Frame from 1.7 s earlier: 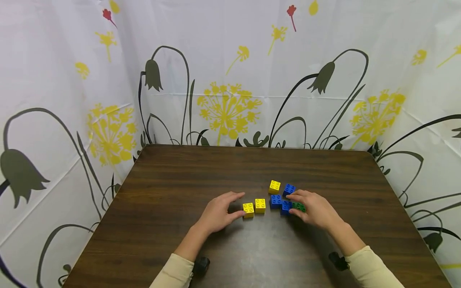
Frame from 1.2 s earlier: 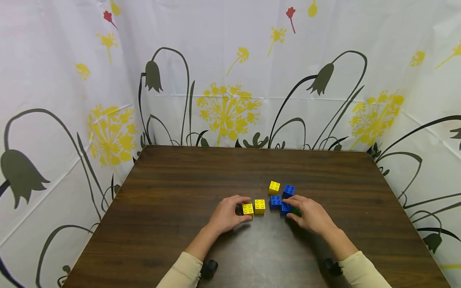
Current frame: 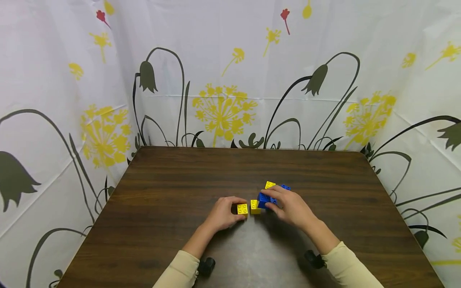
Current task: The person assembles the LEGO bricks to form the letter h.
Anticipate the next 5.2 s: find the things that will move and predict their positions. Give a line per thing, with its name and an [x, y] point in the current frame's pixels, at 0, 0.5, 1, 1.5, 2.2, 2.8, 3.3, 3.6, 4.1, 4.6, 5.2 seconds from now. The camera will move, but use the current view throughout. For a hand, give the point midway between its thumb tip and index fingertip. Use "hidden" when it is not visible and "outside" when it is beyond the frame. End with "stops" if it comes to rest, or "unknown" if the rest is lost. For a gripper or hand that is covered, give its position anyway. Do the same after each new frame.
yellow square brick: [242, 210] [241, 211] [242, 212] [242, 214] hidden hidden hidden hidden hidden [222, 211] [218, 211]
blue square brick: [264, 199] [244, 204] [242, 205] [242, 206] [242, 206] [242, 206] [242, 206] [241, 205] [239, 204] [221, 202] [215, 201]
left hand: [238, 208] [236, 208] [236, 208] [236, 208] [236, 208] [237, 207] [237, 206] [237, 207] [234, 208] [217, 205] [208, 198]
right hand: [254, 198] [234, 202] [232, 203] [232, 203] [232, 203] [232, 203] [232, 203] [232, 203] [239, 200] [260, 201] [261, 201]

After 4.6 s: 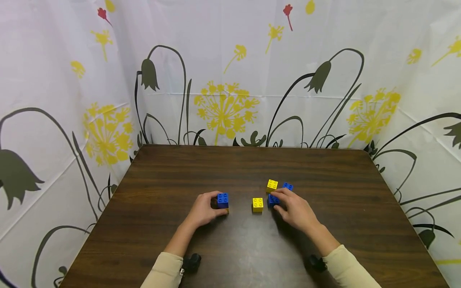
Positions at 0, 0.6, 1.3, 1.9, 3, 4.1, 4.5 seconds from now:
blue square brick: [272, 201] [273, 200] [272, 199] [273, 199] [267, 192] [259, 198] [259, 198]
left hand: [219, 203] [210, 196] [249, 202] stops
right hand: [263, 200] [263, 200] [264, 199] [264, 199] [258, 192] [250, 198] [250, 197]

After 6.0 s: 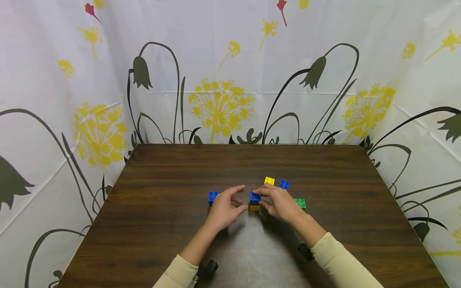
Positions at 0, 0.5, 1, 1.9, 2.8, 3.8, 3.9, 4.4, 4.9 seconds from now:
yellow square brick: [215, 208] [215, 208] [218, 209] [232, 209] stops
blue square brick: [212, 197] [212, 197] [215, 198] [232, 197] [232, 198] [232, 197] [232, 197] [232, 201] [231, 201]
green rectangular brick: [299, 203] [299, 203] [299, 203] [299, 203] [294, 204] [260, 192] [253, 191] [236, 194] [234, 193]
left hand: [237, 195] [206, 192] [212, 198] [227, 197] stops
right hand: [246, 197] [246, 196] [246, 197] [241, 195] [282, 203] [249, 194] [242, 194] [227, 195] [224, 195]

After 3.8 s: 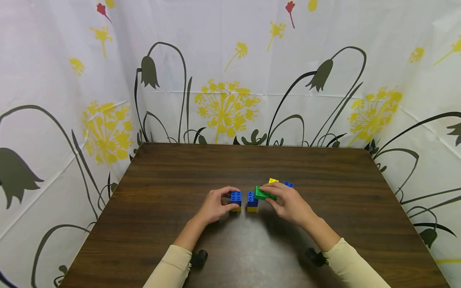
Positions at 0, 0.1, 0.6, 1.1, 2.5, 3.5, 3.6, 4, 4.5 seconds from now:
green rectangular brick: [265, 193] [258, 192] [241, 194] stops
right hand: [254, 194] [246, 194] [232, 196] [229, 195] [240, 195] stops

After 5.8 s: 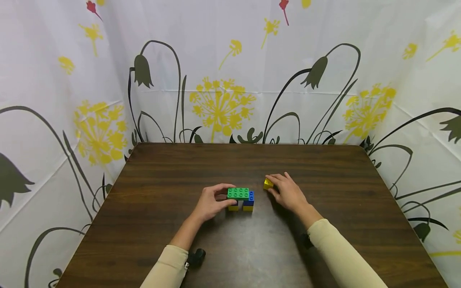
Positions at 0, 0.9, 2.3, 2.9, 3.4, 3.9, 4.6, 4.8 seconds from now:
yellow square brick: [269, 183] [268, 182] [233, 185] stops
right hand: [258, 182] [258, 179] [224, 186] stops

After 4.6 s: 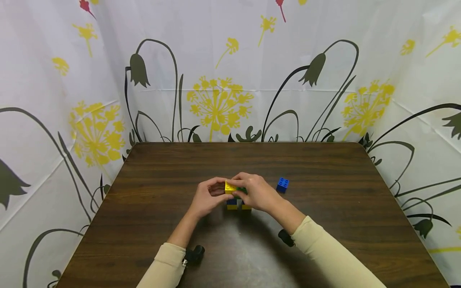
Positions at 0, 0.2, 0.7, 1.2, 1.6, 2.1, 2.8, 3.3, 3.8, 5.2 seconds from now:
blue square brick: [282, 185] [282, 185] [282, 185] [281, 186] [282, 186] [281, 185] [262, 176] [242, 175] [233, 175] [229, 181]
right hand: [222, 187] [221, 187] [226, 185] [270, 180] [273, 183] [273, 183] [253, 174] [233, 173] [226, 175] [222, 181]

